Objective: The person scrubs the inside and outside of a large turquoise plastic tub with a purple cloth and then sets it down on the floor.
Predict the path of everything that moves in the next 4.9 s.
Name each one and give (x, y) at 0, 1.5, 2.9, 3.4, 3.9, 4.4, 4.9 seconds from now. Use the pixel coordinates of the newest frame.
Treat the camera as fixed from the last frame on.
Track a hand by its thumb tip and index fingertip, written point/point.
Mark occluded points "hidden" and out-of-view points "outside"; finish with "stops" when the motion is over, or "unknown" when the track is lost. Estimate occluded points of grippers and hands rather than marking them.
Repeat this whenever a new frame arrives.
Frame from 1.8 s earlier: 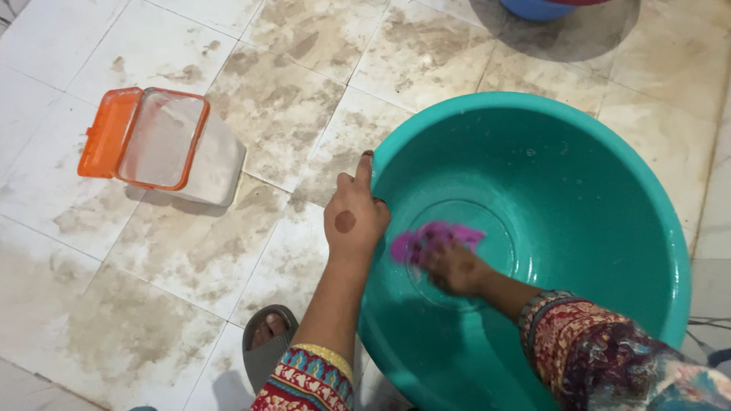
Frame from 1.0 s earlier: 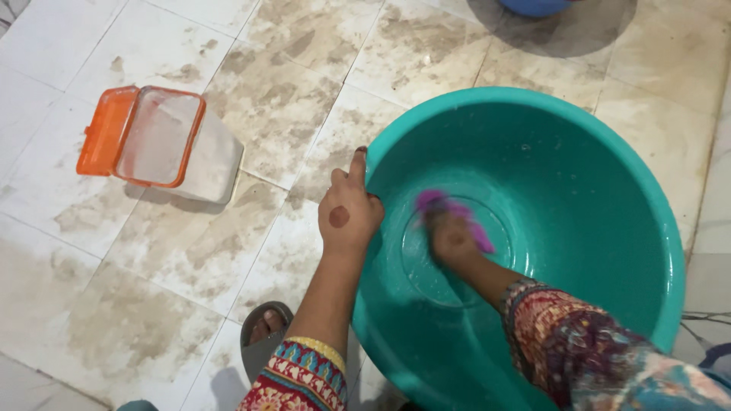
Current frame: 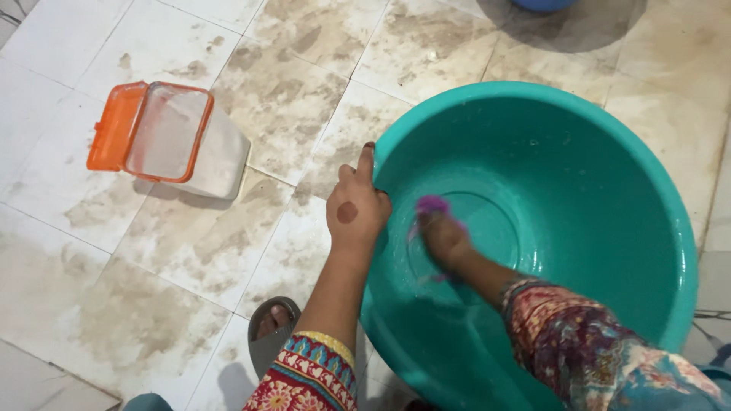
large turquoise plastic tub: (525, 251) (522, 251) (520, 241) (519, 251) (531, 242) (519, 230) (511, 205)
purple cloth: (433, 212) (486, 230) (423, 183) (454, 324) (528, 188) (467, 245) (397, 279)
left hand: (372, 194)/(368, 146) (370, 198)/(363, 147) (374, 196)/(365, 147) (369, 197)/(362, 151) (373, 195)/(366, 151) (380, 185)/(365, 147) (361, 205)/(340, 199)
right hand: (439, 219)/(439, 213) (468, 238)/(467, 218) (422, 207)/(417, 199) (437, 325)/(438, 317) (499, 224)/(503, 219) (467, 248)/(468, 226) (405, 288)/(405, 268)

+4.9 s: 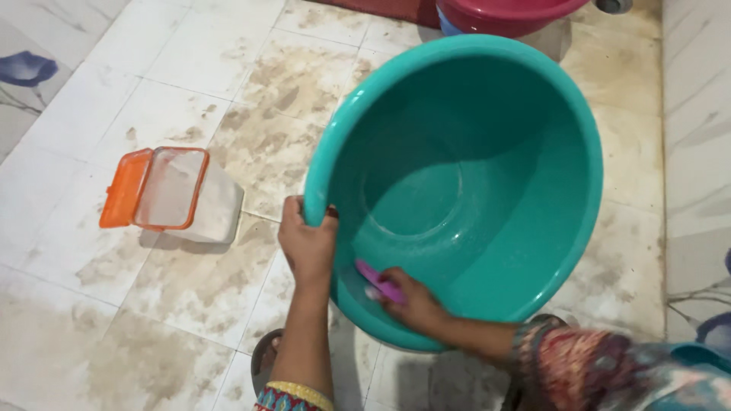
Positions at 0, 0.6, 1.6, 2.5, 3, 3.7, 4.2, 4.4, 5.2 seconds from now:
large turquoise plastic tub: (455, 192) (457, 190) (457, 183) (470, 235) (483, 241) (465, 238) (426, 247) (422, 242) (434, 246)
purple cloth: (379, 283) (402, 251) (380, 263) (555, 83) (459, 122) (573, 127) (507, 109) (536, 166) (542, 193)
left hand: (331, 207)/(313, 205) (330, 209)/(312, 206) (353, 204)/(329, 176) (372, 224)/(355, 175) (384, 228)/(374, 178) (372, 229)/(346, 172) (318, 228)/(315, 176) (314, 228)/(309, 178) (342, 231)/(329, 182)
right hand: (387, 290)/(385, 272) (402, 261)/(395, 240) (378, 296)/(385, 256) (550, 119)/(566, 80) (452, 166)/(436, 143) (566, 135)/(588, 104) (499, 140)/(519, 103) (529, 149)/(554, 124) (542, 172)/(580, 159)

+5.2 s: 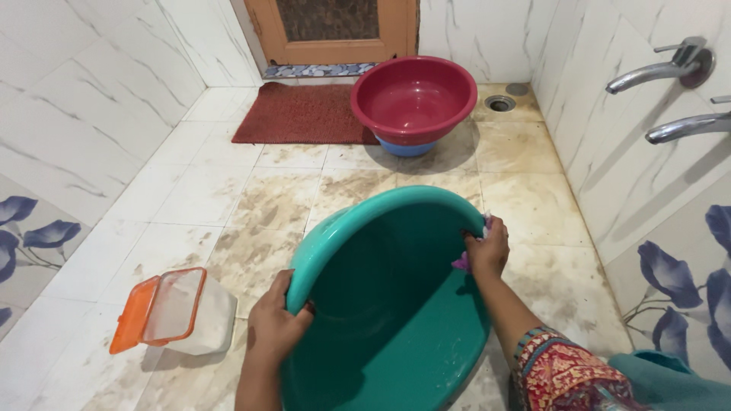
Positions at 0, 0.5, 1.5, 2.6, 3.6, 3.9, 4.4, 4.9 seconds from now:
large turquoise plastic tub: (386, 304) (396, 304) (391, 305) (391, 311) (411, 306) (398, 302) (392, 300) (399, 314)
purple cloth: (472, 247) (324, 244) (430, 191) (391, 193) (402, 191) (475, 244) (484, 260) (332, 245)
left hand: (308, 307)/(294, 271) (330, 302)/(315, 262) (312, 312)/(298, 269) (317, 313)/(307, 270) (314, 319)/(302, 281) (307, 323)/(294, 286) (302, 321)/(286, 285) (311, 314)/(301, 272)
right hand: (466, 231)/(488, 215) (338, 263)/(319, 250) (427, 209)/(435, 188) (387, 222)/(386, 193) (410, 194)/(408, 190) (492, 197)/(486, 209) (504, 213)/(497, 223) (355, 231)/(345, 230)

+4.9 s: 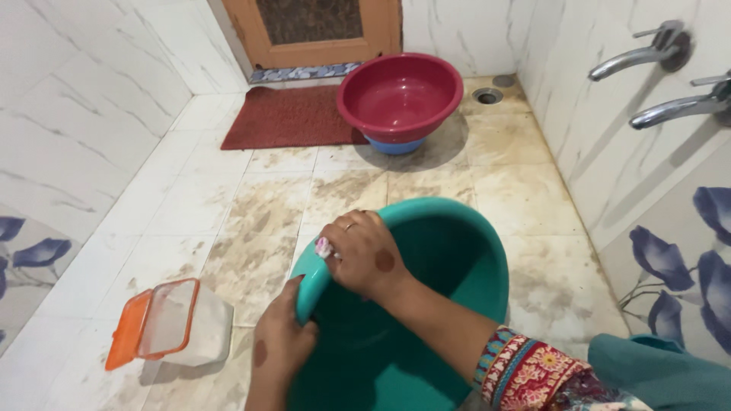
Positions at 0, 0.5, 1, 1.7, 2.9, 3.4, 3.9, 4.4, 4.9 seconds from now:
large turquoise plastic tub: (397, 313) (401, 313) (389, 306) (390, 294) (403, 303) (404, 301) (400, 298) (401, 300) (402, 292)
purple cloth: (324, 248) (398, 199) (454, 236) (331, 233) (397, 196) (358, 210) (306, 262) (458, 174) (296, 296)
left hand: (310, 317)/(298, 276) (321, 324)/(309, 279) (299, 326)/(283, 282) (322, 318)/(309, 270) (332, 326)/(322, 273) (331, 325)/(316, 276) (334, 322)/(316, 283) (335, 331)/(321, 276) (330, 318)/(316, 285)
right hand: (347, 232)/(337, 232) (395, 202)/(387, 195) (471, 202)/(467, 197) (328, 251)/(324, 250) (398, 192)/(394, 190) (362, 229)/(351, 213) (312, 281)/(307, 277) (469, 174)/(468, 167) (316, 274)/(314, 259)

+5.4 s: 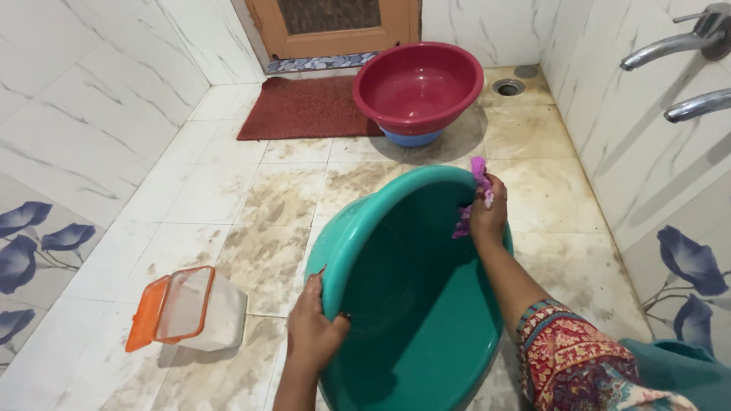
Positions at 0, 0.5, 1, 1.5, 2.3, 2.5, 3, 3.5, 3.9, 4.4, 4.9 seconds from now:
large turquoise plastic tub: (408, 291) (408, 292) (396, 270) (393, 265) (401, 278) (403, 269) (386, 260) (394, 260) (401, 271) (419, 262) (411, 274)
purple cloth: (477, 188) (376, 361) (430, 301) (440, 335) (452, 289) (439, 220) (349, 357) (358, 351) (460, 329) (401, 311) (475, 324)
left hand: (341, 314)/(317, 269) (346, 303)/(316, 264) (320, 308)/(303, 295) (314, 308)/(296, 296) (307, 316)/(290, 295) (311, 313)/(295, 293) (306, 312)/(290, 295) (328, 300)/(296, 281) (314, 310)/(294, 286) (324, 302)/(306, 278) (323, 305)/(305, 287)
right hand: (481, 184)/(489, 170) (384, 347)/(379, 343) (421, 328)/(414, 304) (464, 379)/(441, 359) (467, 302)/(456, 292) (459, 247)/(451, 236) outside/(355, 368) (372, 398)/(360, 344) (481, 348)/(454, 337) (398, 345)/(399, 302) (493, 357)/(468, 344)

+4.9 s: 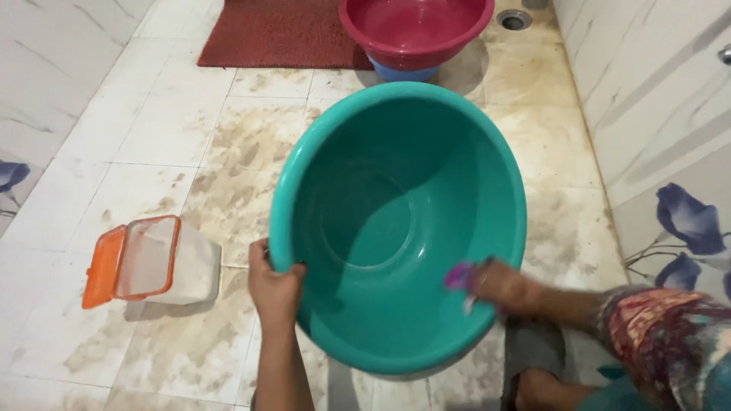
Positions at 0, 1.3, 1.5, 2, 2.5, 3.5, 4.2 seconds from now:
large turquoise plastic tub: (399, 228) (423, 219) (398, 205) (400, 224) (400, 233) (420, 188) (409, 207)
purple cloth: (460, 279) (324, 249) (330, 289) (359, 312) (463, 232) (352, 233) hidden
left hand: (300, 261)/(279, 241) (315, 255)/(300, 229) (303, 253)/(287, 232) (319, 246)/(288, 216) (296, 262)/(279, 244) (322, 240)/(306, 227) (329, 233)/(309, 218)
right hand: (476, 312)/(452, 299) (331, 290)/(329, 265) (333, 323)/(334, 278) (376, 359)/(359, 306) (472, 236)/(465, 242) (370, 245)/(358, 239) (346, 280)/(340, 283)

